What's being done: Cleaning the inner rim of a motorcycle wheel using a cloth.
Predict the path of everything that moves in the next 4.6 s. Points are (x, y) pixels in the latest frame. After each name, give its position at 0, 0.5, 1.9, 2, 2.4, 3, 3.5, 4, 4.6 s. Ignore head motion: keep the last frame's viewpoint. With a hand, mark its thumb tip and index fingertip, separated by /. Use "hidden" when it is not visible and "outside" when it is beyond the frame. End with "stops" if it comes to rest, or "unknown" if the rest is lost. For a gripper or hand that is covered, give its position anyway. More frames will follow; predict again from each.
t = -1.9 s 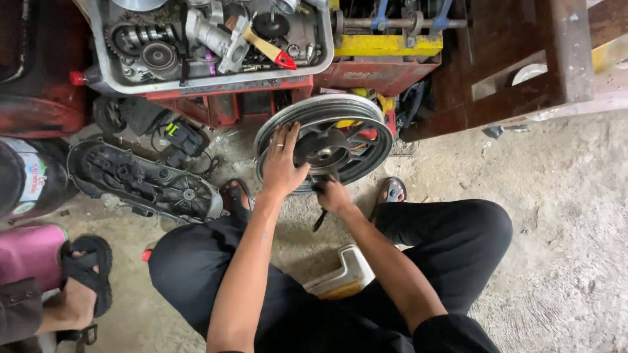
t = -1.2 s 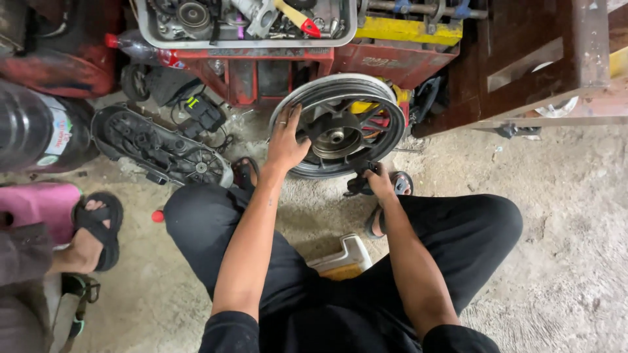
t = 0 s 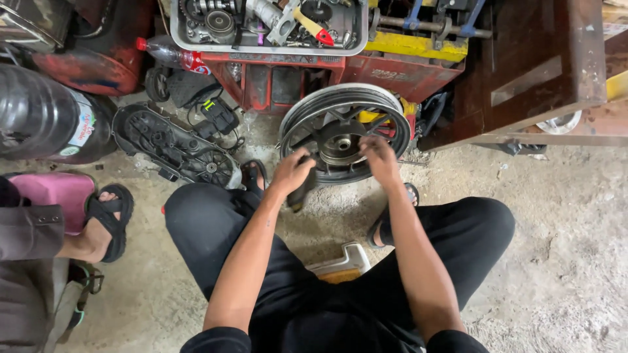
black motorcycle wheel rim: (344, 133) (338, 133) (331, 143) (330, 143) (332, 141) stops
dirty dark cloth: (301, 186) (281, 189) (273, 157) (272, 157) (278, 154) (281, 154) (298, 171) (336, 172) (340, 173)
left hand: (317, 163)/(312, 157) (282, 161)/(263, 154) (282, 134)/(270, 137) (282, 133)/(270, 136) (288, 135)/(277, 130) (288, 134)/(270, 121) (318, 151)/(312, 135) (331, 169)/(330, 161) (337, 149)/(330, 137)
right hand: (362, 146)/(360, 141) (364, 125)/(374, 88) (377, 146)/(388, 124) (378, 146)/(387, 124) (377, 141)/(390, 120) (374, 145)/(392, 118) (369, 137)/(384, 121) (350, 167)/(352, 158) (345, 161)/(354, 161)

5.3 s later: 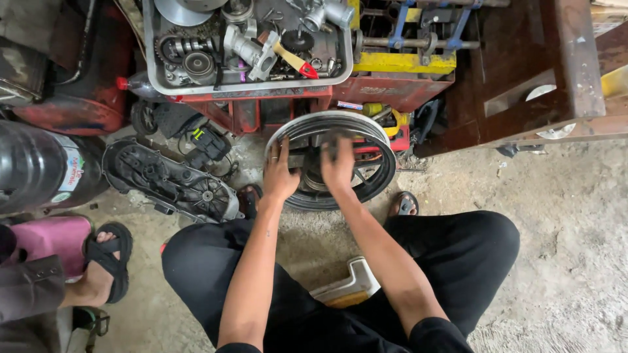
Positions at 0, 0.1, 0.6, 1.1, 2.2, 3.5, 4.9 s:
dirty dark cloth: (333, 144) (329, 144) (379, 164) (319, 146) (296, 154) (359, 157) (353, 150)
right hand: (325, 146)/(331, 133) (320, 154)/(327, 135) (379, 168)/(394, 158) (309, 164)/(307, 144) (295, 172)/(288, 149) (351, 168)/(364, 144) (344, 158)/(349, 144)

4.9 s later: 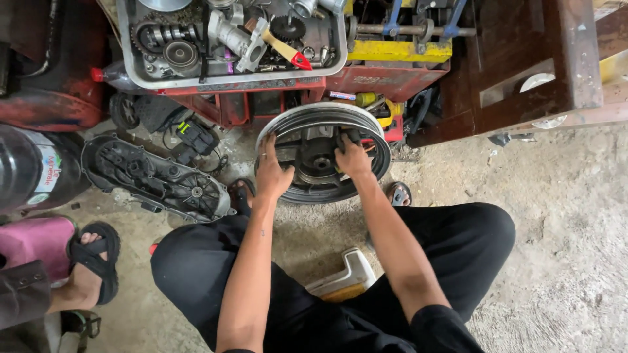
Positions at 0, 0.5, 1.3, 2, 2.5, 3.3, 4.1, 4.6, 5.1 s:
dirty dark cloth: (346, 142) (353, 144) (368, 153) (343, 144) (341, 144) (334, 145) (340, 148) stops
right hand: (337, 151)/(341, 136) (346, 153)/(359, 137) (362, 168)/(372, 145) (344, 139)/(349, 130) (337, 147)/(344, 132) (331, 142)/(348, 129) (342, 148)/(345, 133) stops

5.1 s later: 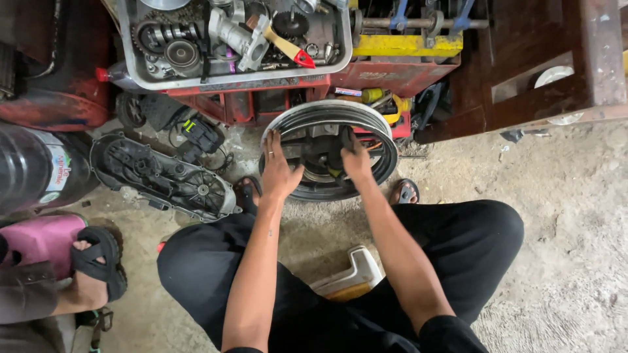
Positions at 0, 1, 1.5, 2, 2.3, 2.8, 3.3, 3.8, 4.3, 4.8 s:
dirty dark cloth: (344, 145) (353, 154) (336, 139) (373, 172) (341, 145) (352, 151) (325, 147) (323, 159) (329, 143) (328, 142)
right hand: (345, 152)/(351, 133) (347, 164)/(355, 154) (333, 156)/(333, 137) (381, 162)/(384, 161) (333, 158)/(334, 144) (343, 160)/(349, 149) (316, 163)/(315, 145) (340, 152)/(338, 155) (320, 143)/(337, 129) (321, 149)/(338, 134)

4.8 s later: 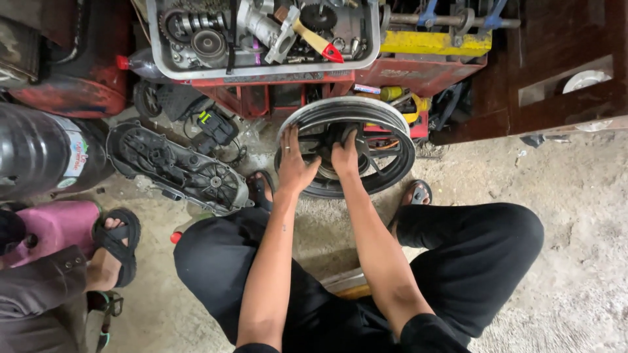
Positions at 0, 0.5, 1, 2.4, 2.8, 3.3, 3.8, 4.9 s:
dirty dark cloth: (343, 137) (338, 140) (336, 142) (370, 146) (351, 140) (335, 147) (371, 161) (335, 146)
right hand: (336, 144)/(353, 130) (335, 151)/(343, 128) (331, 150)/(334, 139) (396, 153)/(390, 150) (354, 157)/(352, 147) (332, 165)/(327, 149) (374, 167)/(373, 157) (319, 169)/(317, 159)

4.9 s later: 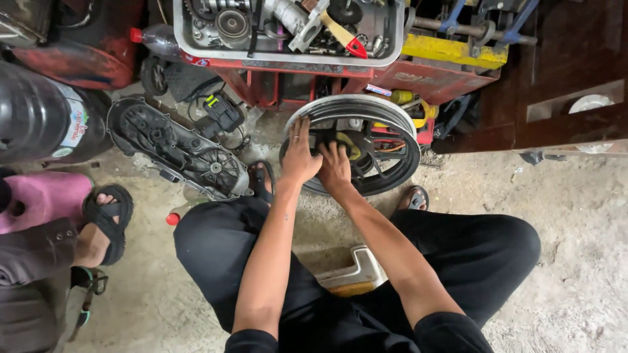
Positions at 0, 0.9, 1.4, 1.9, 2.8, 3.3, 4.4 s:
dirty dark cloth: (341, 145) (348, 145) (347, 148) (374, 154) (379, 142) stops
right hand: (323, 167)/(322, 157) (341, 168)/(337, 150) (344, 168)/(342, 148) (363, 167)/(367, 150) (382, 147)/(393, 136) (382, 153)/(394, 138) (382, 151)/(398, 139)

